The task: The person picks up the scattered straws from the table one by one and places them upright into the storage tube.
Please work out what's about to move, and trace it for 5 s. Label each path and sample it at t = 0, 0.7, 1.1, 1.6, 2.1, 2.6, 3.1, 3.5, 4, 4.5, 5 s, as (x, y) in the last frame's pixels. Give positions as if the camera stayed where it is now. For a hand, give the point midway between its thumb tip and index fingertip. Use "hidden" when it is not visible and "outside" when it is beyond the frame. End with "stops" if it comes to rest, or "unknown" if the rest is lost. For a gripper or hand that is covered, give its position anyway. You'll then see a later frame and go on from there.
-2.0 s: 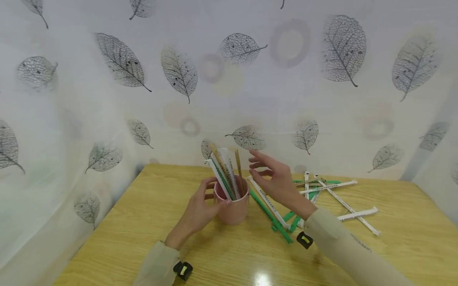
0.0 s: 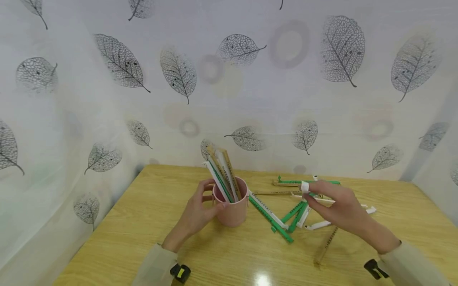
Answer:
white paper-wrapped straw: (304, 191) (295, 175) (279, 160) (251, 152) (243, 173) (241, 185) (233, 181) stops
white paper-wrapped straw: (327, 187) (327, 187) (327, 187) (327, 187) (327, 187) (327, 187) (327, 187) (327, 187) (327, 187) (323, 204) (312, 190)
right hand: (305, 196) (300, 157) (285, 139) (258, 130) (244, 149) (240, 163) (245, 163) (277, 184) (296, 201) (297, 200) (298, 183)

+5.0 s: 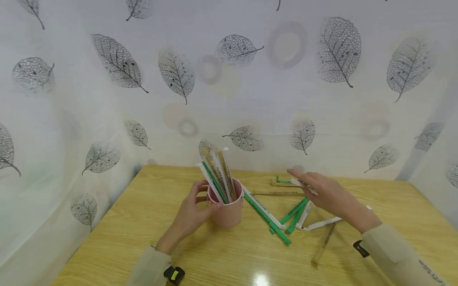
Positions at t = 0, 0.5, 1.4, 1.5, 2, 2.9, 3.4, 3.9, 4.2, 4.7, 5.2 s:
white paper-wrapped straw: (309, 189) (301, 179) (247, 150) (243, 157) (237, 181) (233, 181) stops
white paper-wrapped straw: (261, 207) (261, 207) (261, 207) (261, 207) (261, 207) (261, 207) (261, 207) (261, 207) (269, 202) (284, 191) (288, 182)
right hand: (296, 182) (290, 162) (250, 132) (246, 135) (236, 159) (251, 170) (278, 225) (280, 228) (284, 221) (297, 190) (305, 169)

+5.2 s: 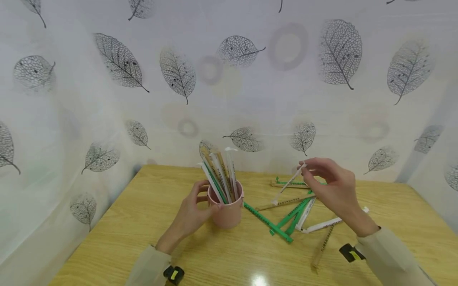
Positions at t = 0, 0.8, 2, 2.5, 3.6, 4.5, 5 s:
white paper-wrapped straw: (289, 183) (262, 159) (238, 186) (234, 183) stops
green paper-wrapped straw: (266, 221) (266, 221) (266, 221) (266, 221) (267, 219) (293, 202) (298, 190)
right hand: (305, 170) (273, 134) (238, 165) (250, 170) (291, 237) (315, 201) (306, 185)

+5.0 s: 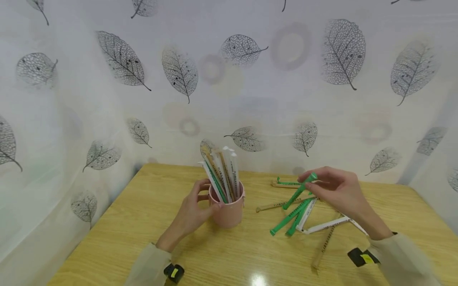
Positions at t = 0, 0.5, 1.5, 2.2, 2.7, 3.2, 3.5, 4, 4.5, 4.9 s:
green paper-wrapped straw: (300, 191) (290, 178) (245, 161) (242, 184) (236, 178) stops
green paper-wrapped straw: (293, 214) (293, 214) (293, 214) (293, 214) (293, 214) (293, 214) (293, 214) (293, 212) (289, 209) (296, 187)
right hand: (308, 186) (295, 156) (249, 134) (239, 164) (244, 162) (270, 203) (277, 225) (280, 230) (276, 217) (289, 179)

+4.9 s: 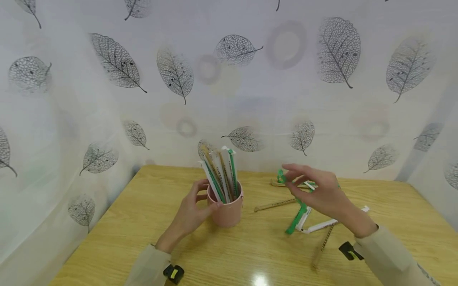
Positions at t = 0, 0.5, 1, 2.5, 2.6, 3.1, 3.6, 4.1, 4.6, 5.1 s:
green paper-wrapped straw: (291, 188) (285, 185) (262, 167) (236, 185) stops
white paper-wrapped straw: (333, 222) (333, 222) (333, 222) (333, 222) (333, 222) (333, 222) (333, 222) (333, 222) (330, 219) (309, 209)
right hand: (286, 179) (285, 165) (269, 143) (236, 167) (236, 168) (245, 168) (286, 212) (312, 232) (312, 227) (310, 202)

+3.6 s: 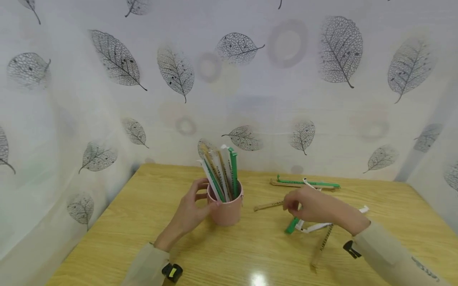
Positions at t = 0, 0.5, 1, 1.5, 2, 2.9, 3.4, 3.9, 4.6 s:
white paper-wrapped straw: (326, 224) (326, 224) (334, 219) (319, 208) (323, 191) (275, 158) (248, 159) (240, 173) (240, 186)
right hand: (287, 212) (312, 231) (312, 227) (310, 201) (317, 175) (280, 142) (256, 139) (243, 156) (242, 169)

